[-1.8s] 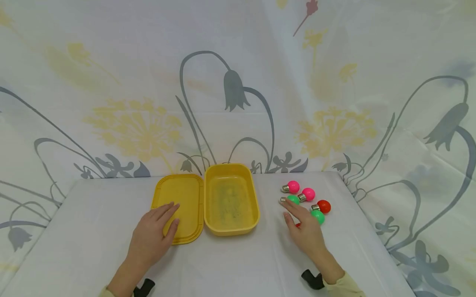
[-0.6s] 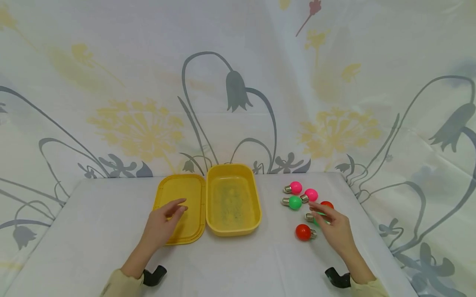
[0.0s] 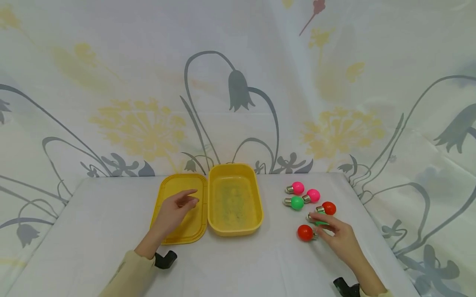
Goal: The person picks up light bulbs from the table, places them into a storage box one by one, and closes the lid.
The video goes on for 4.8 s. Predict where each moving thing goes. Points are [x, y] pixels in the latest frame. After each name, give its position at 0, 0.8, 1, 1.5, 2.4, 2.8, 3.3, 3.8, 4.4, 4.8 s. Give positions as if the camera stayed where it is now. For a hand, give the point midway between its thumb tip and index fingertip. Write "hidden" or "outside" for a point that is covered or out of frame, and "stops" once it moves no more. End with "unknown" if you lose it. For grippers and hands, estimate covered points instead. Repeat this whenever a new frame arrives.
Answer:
red light bulb: [307, 233] [307, 233] [307, 233] [305, 234] [304, 234] [303, 235] [300, 230] [293, 222] [281, 211] [274, 207]
left hand: [200, 196] [212, 193] [213, 192] [215, 191] [219, 191] stops
right hand: [312, 220] [308, 230] [308, 231] [306, 232] [305, 233] [305, 233] [303, 230] [295, 222] [285, 211] [278, 206]

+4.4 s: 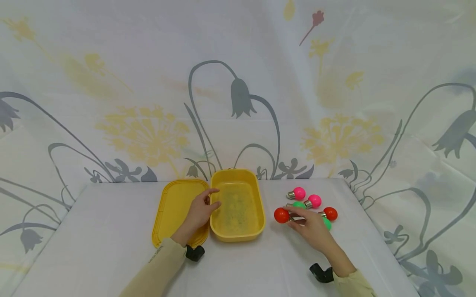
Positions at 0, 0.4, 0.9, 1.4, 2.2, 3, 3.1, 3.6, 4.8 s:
red light bulb: [283, 215] [276, 211] [268, 203] [255, 198] [241, 187] [233, 183] [231, 183] [230, 184] [229, 191]
right hand: [287, 216] [279, 211] [270, 203] [258, 198] [243, 187] [236, 182] [234, 182] [232, 184] [232, 189]

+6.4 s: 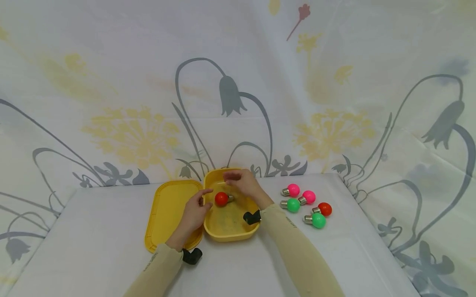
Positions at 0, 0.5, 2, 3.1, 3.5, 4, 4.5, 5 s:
right hand: [227, 178] [229, 176] [257, 178] [286, 195] [291, 198] [293, 202] [292, 205] [291, 206]

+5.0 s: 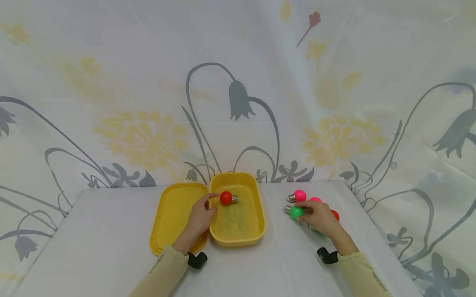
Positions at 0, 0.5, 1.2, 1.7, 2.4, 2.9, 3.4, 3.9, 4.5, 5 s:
green light bulb: [295, 212] [295, 212] [293, 209] [291, 205] [284, 203] [277, 199] [267, 193] [254, 188] [242, 185] [235, 185]
right hand: [297, 212] [298, 212] [296, 209] [294, 205] [286, 204] [281, 199] [270, 192] [258, 188] [247, 185] [240, 184]

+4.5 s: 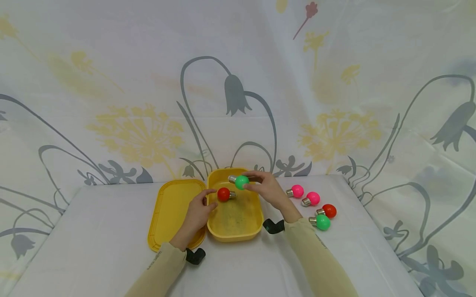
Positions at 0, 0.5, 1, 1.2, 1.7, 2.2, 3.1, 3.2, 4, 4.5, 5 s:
green light bulb: [239, 181] [232, 182] [228, 184] [227, 186] [226, 194] [226, 198] [225, 201] [226, 201] [226, 200] [225, 202] [221, 216]
right hand: [245, 181] [237, 180] [233, 181] [232, 183] [229, 192] [229, 196] [229, 198] [229, 198] [229, 197] [230, 195] [229, 189]

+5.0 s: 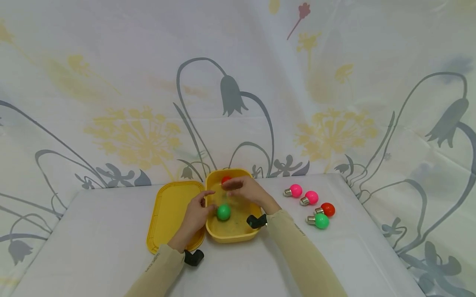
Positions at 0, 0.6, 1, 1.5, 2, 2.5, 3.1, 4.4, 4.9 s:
right hand: [228, 190] [231, 186] [242, 184] [260, 188] [285, 194] [305, 200] [320, 208] [322, 219] [320, 222]

